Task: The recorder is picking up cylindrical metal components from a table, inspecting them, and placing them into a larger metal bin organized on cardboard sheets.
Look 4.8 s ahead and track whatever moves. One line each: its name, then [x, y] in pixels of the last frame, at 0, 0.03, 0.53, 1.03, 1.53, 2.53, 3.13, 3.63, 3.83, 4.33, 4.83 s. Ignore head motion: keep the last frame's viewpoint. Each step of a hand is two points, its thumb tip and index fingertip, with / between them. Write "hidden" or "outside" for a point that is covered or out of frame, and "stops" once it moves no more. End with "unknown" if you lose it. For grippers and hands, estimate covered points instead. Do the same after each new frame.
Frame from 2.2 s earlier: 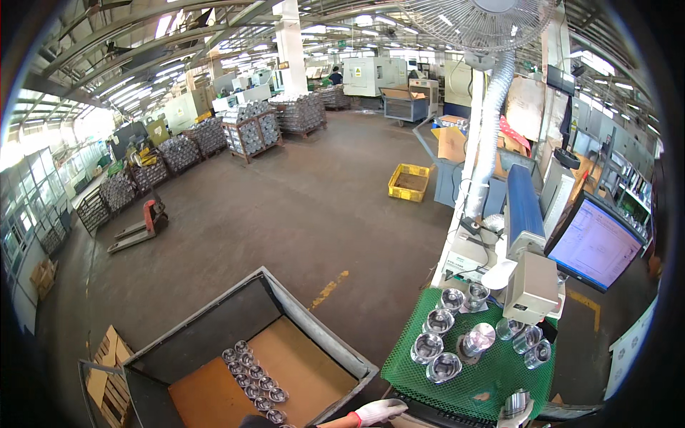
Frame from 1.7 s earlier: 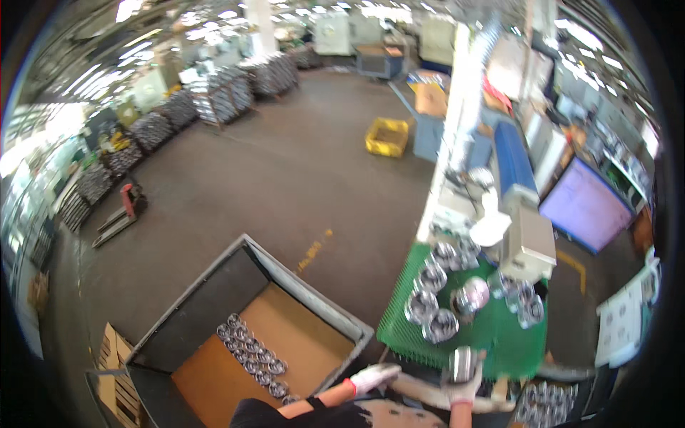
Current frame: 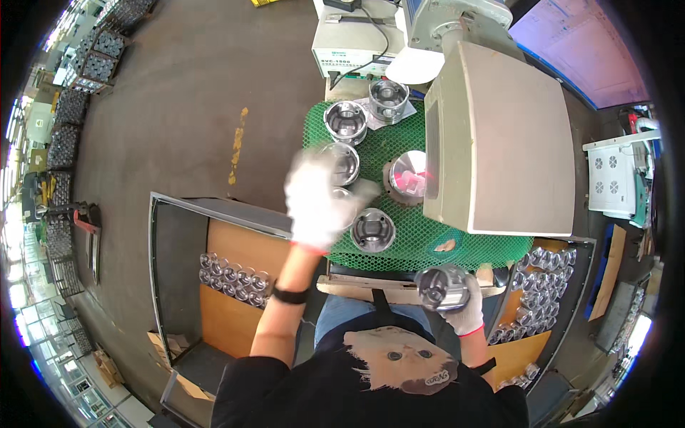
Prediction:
shiny metal piston: [409, 174] [409, 174] [368, 179] [279, 309] [297, 309] [312, 309] [315, 305] [362, 329] [365, 334] [370, 346] [362, 317]
shiny metal piston: [442, 288] [441, 288] [435, 221] [403, 172] [404, 169] [405, 178] stops
left hand: [354, 195]/[335, 162] [401, 198]/[388, 156] [377, 192]/[345, 144] [269, 307]/[261, 288] [290, 313]/[282, 286] [307, 313]/[297, 287] [309, 312]/[300, 276] [320, 302]/[342, 273] [335, 300]/[373, 290] [334, 320]/[370, 303] [332, 294]/[359, 283]
right hand: [472, 277]/[453, 268] [467, 276]/[450, 268] [445, 210]/[448, 199] [395, 176]/[415, 146] [394, 176]/[415, 137] [394, 189]/[385, 160] [387, 271]/[397, 247] [395, 303]/[367, 300] [396, 310]/[373, 307] [395, 316]/[375, 316] [380, 293]/[365, 293]

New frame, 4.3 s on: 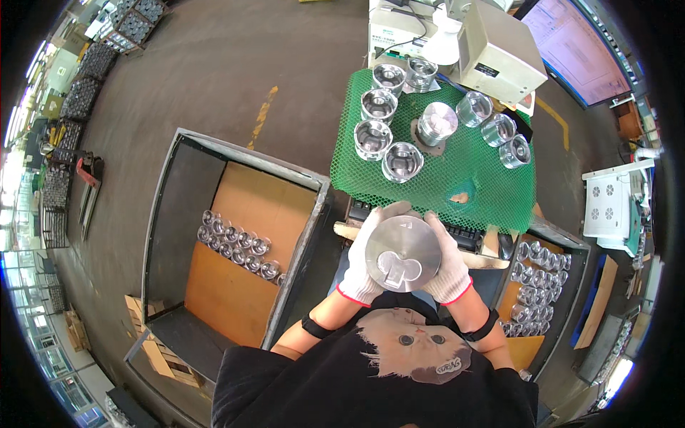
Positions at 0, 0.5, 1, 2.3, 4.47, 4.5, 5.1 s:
shiny metal piston: [402, 254] [379, 229] [370, 180] [408, 192] [205, 327] [204, 325] [190, 325]
shiny metal piston: [402, 162] [402, 162] [402, 162] [425, 235] [207, 302] [206, 300] [193, 304]
shiny metal piston: [372, 139] [372, 139] [372, 139] [446, 191] [193, 317] [192, 316] [179, 319]
shiny metal piston: [378, 106] [378, 106] [378, 106] [381, 110] [227, 393] [227, 391] [230, 377]
shiny metal piston: [387, 79] [387, 79] [387, 79] [388, 75] [212, 387] [213, 385] [221, 368]
left hand: [374, 209]/[406, 204] [365, 204]/[390, 202] [356, 191]/[380, 198] [381, 106]/[389, 89] [235, 390]/[229, 386] [236, 388]/[229, 384] [240, 374]/[239, 370]
right hand: [430, 214]/[411, 216] [411, 207]/[396, 209] [365, 207]/[370, 199] [421, 223]/[414, 215] [214, 308]/[211, 304] [214, 308]/[210, 304] [203, 311]/[194, 303]

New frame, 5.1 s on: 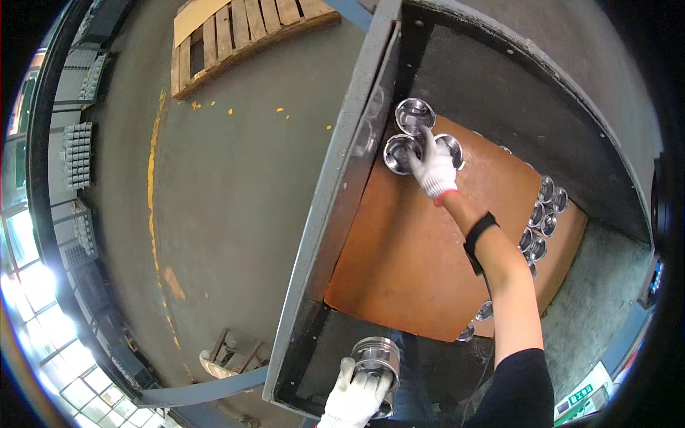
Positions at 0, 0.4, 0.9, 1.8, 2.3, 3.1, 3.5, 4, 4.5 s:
shiny metal piston: [447, 153] [393, 200] [386, 185] stops
shiny metal piston: [379, 402] [382, 381] [381, 333] [382, 293] [364, 260] [349, 217] stops
shiny metal piston: [376, 361] [385, 340] [384, 294] [395, 257] [381, 225] [358, 176] stops
left hand: [375, 387]/[375, 370] [382, 365]/[388, 352] [382, 311]/[387, 300] [310, 362]/[290, 336] [300, 351]/[279, 333] [283, 280]/[265, 258] [334, 327]/[339, 320] [459, 380]/[455, 369] outside/[424, 423]
right hand: [411, 154]/[424, 128] [374, 217]/[364, 197] [424, 286]/[424, 275] [385, 270]/[385, 262] [365, 228]/[375, 226] outside/[375, 421] outside outside outside

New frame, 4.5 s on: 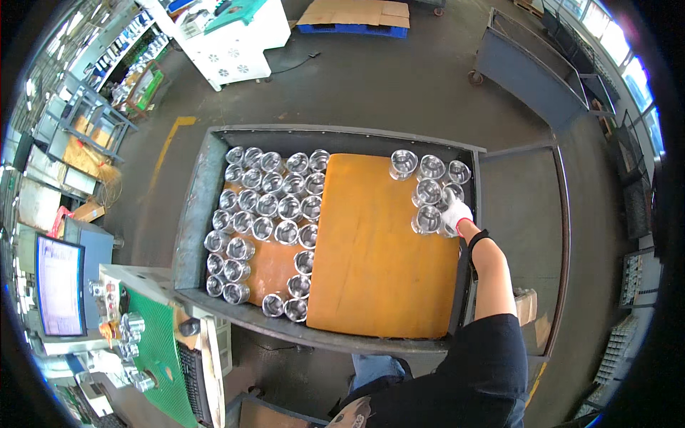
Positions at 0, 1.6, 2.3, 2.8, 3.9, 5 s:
shiny metal piston: [130, 328] [130, 328] [130, 328] [130, 328] [175, 426] [178, 382]
shiny metal piston: [427, 219] [413, 250] [236, 328] [157, 347] [146, 347] [146, 347]
shiny metal piston: hidden [425, 227] [220, 326] [149, 333] [125, 339] [125, 339]
shiny metal piston: hidden [442, 243] [265, 341] [172, 350] [143, 337] [143, 337]
left hand: [307, 413]/[305, 407] [304, 415]/[303, 411] outside [226, 410]/[227, 407] [181, 426]/[187, 416] [150, 371]/[144, 367]
right hand: [444, 214]/[449, 188] [424, 226]/[420, 222] [260, 330]/[242, 312] [164, 343]/[163, 343] [165, 423]/[168, 415] [173, 371]/[179, 365]

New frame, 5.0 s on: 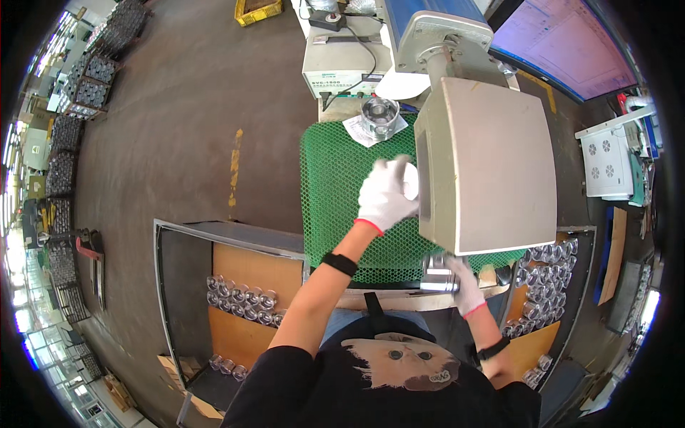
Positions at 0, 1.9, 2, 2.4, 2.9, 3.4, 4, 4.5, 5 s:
shiny metal piston: [408, 181] [346, 310] [351, 305] [355, 309] [316, 316] [348, 145] [343, 152] stops
shiny metal piston: [440, 274] [403, 191] stops
shiny metal piston: [474, 204] [474, 204] [474, 204] [474, 204] [474, 204] [474, 204] [474, 204] [461, 231] [296, 338]
left hand: [417, 192]/[402, 161] [335, 310]/[342, 299] [341, 306]/[347, 293] [358, 338]/[344, 293] [284, 306]/[278, 286] [291, 328]/[289, 317] [347, 290]/[340, 272] [293, 313]/[288, 301] [305, 324]/[299, 303]
right hand: [452, 260]/[448, 252] [384, 301]/[388, 290] [384, 298]/[386, 288] [381, 281]/[365, 280] [332, 286]/[321, 284] [344, 159]/[348, 156] [452, 253]/[455, 246] [456, 236]/[463, 225] [300, 349]/[294, 323]

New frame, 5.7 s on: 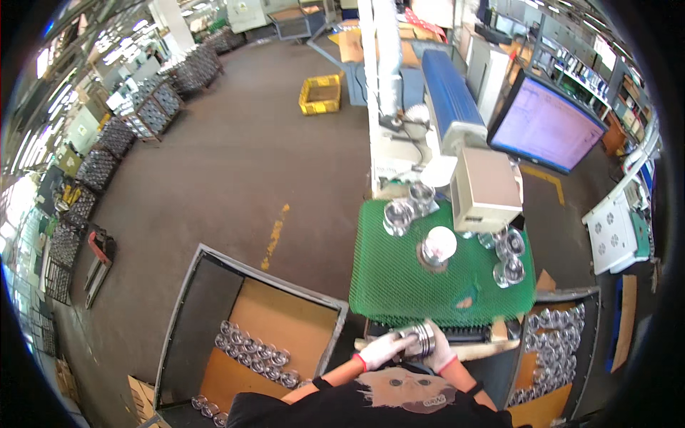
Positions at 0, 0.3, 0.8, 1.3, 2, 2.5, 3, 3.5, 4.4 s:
shiny metal piston: [438, 246] [438, 246] [438, 246] [438, 246] [438, 246] [438, 246] [442, 246] [345, 325] [350, 341]
shiny metal piston: [418, 341] [405, 332] [390, 334] [390, 327] [473, 341] [470, 340] [459, 337] [437, 241] [437, 245]
left hand: [416, 339]/[417, 338] [399, 322]/[403, 327] [380, 324]/[387, 327] [378, 328]/[386, 323] [371, 262]/[362, 258] [356, 257]/[346, 255] [445, 259]/[443, 236] [342, 323]/[331, 311] [342, 334]/[350, 331]
right hand: [429, 320]/[409, 325] [422, 315]/[410, 317] [408, 328]/[403, 320] [384, 342]/[395, 303] [500, 328]/[472, 327] [495, 327]/[473, 328] [477, 321]/[462, 322] [428, 247]/[440, 229] [428, 299]/[440, 281]

